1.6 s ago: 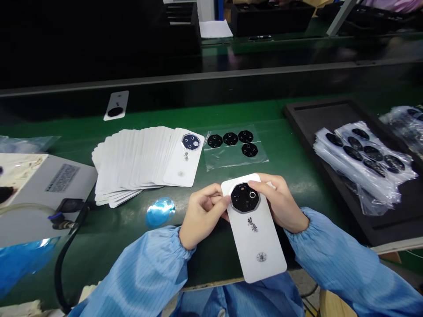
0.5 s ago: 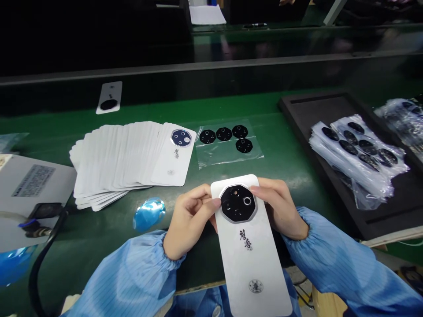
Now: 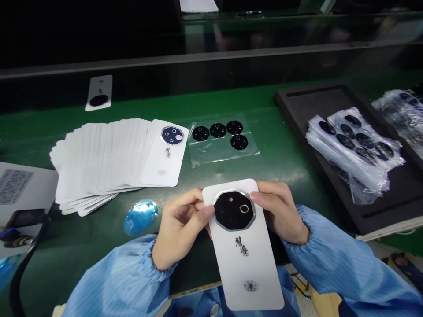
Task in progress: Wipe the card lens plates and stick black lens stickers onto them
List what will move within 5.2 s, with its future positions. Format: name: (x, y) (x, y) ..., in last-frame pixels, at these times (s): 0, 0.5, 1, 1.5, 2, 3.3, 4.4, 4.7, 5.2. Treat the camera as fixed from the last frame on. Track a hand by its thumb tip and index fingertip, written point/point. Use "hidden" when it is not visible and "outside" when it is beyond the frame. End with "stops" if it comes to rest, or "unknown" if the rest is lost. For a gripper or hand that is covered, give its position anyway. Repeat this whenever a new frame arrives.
white phone back card with black lens plate: (242, 245) (241, 240) (241, 243) (241, 246) (241, 240) (244, 252) (238, 231) (222, 209) (215, 215)
left hand: (210, 204)/(214, 209) (212, 211)/(214, 216) (213, 214)/(214, 218) (212, 212)/(214, 216) (214, 212)/(217, 218) (211, 217)/(213, 222) (220, 200)/(217, 206) (216, 186)/(210, 174) (226, 193)/(214, 178)
right hand: (248, 191)/(256, 216) (250, 197)/(260, 219) (249, 204)/(260, 221) (250, 209)/(251, 219) (246, 199)/(249, 215) (255, 217)/(271, 228) (244, 181)/(243, 200) (237, 173)/(230, 183) (228, 180)/(225, 187)

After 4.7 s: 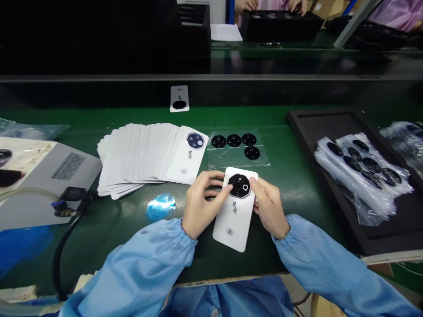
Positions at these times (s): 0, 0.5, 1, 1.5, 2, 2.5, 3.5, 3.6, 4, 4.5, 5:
white phone back card with black lens plate: (235, 209) (228, 214) (226, 217) (227, 219) (228, 220) (229, 217) (236, 217) (238, 214) (243, 219) (244, 223) (246, 227)
small crumpled white wipe: hidden hidden hidden hidden hidden hidden (262, 180) (262, 180) (248, 192) (247, 198) (241, 200)
left hand: (232, 188)/(227, 177) (238, 195)/(230, 181) (239, 198)/(227, 184) (239, 198)/(224, 185) (238, 197)/(225, 186) (237, 196)/(224, 187) (228, 189)/(232, 190) (228, 189)/(231, 185) (233, 194)/(232, 183) (231, 198)/(234, 184) (232, 202)/(234, 185)
right hand: (251, 179)/(243, 188) (243, 184)/(238, 191) (240, 188)/(233, 189) (241, 187)/(233, 191) (242, 187)/(234, 192) (244, 182)/(236, 188) (244, 178)/(247, 174) (242, 180)/(244, 169) (233, 192)/(232, 173) (234, 197)/(230, 175) (233, 199)/(233, 177)

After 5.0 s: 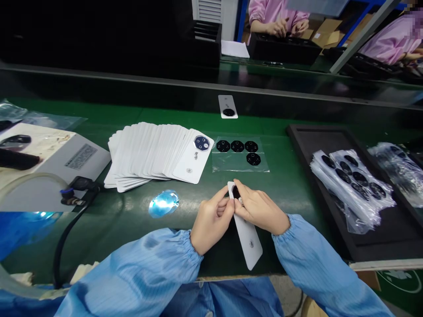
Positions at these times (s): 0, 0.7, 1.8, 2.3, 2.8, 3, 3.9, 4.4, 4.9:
right hand: (234, 199)/(235, 180) (235, 200)/(235, 180) (237, 201)/(234, 183) (236, 203)/(238, 183) (238, 200)/(242, 183) (238, 202)/(246, 182) (239, 207)/(244, 185) (247, 208)/(238, 192) (248, 205)/(236, 188)

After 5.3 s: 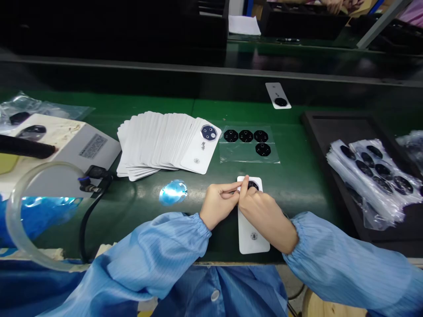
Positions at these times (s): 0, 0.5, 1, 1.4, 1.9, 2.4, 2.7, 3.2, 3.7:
left hand: (242, 195)/(244, 183) (245, 191)/(244, 184) (244, 195)/(247, 183) (246, 192)/(247, 180) (242, 192)/(245, 178) (243, 192)/(245, 177) (244, 192)/(244, 178) (242, 186)/(242, 176) (241, 185)/(239, 174)
right hand: (253, 195)/(245, 179) (254, 193)/(243, 176) (245, 192)/(243, 170) (244, 190)/(241, 170) (243, 189)/(245, 170) (246, 191)/(245, 176) (252, 191)/(242, 178) (252, 192)/(240, 181) (242, 192)/(243, 174)

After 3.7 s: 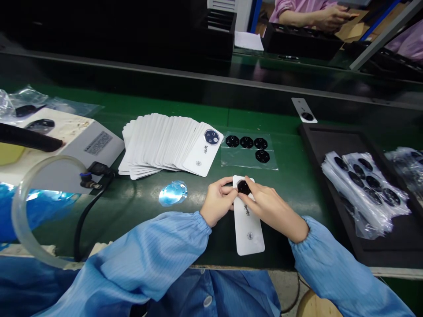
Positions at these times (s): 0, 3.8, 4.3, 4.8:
white phone back card with black lens plate: (248, 216) (252, 185) (256, 204) (254, 202)
left hand: (241, 190)/(239, 179) (262, 173)/(255, 167) (247, 178)/(250, 173) (245, 178)/(249, 170)
right hand: (242, 196)/(243, 179) (247, 176)/(254, 169) (248, 184)/(250, 172) (250, 182)/(252, 171)

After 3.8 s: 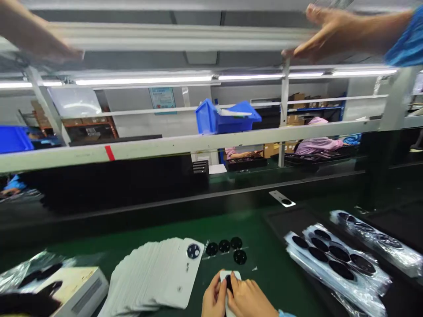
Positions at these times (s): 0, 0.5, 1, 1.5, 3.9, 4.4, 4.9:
white phone back card with black lens plate: (231, 299) outside outside outside (225, 288) outside outside
left hand: (230, 276)/(231, 273) (225, 291)/(229, 283) stops
right hand: (227, 288)/(231, 275) (229, 301)/(230, 281) (230, 297)/(230, 279) (232, 294)/(229, 278) (238, 275)/(239, 265) (234, 300)/(229, 285) (236, 293)/(230, 279)

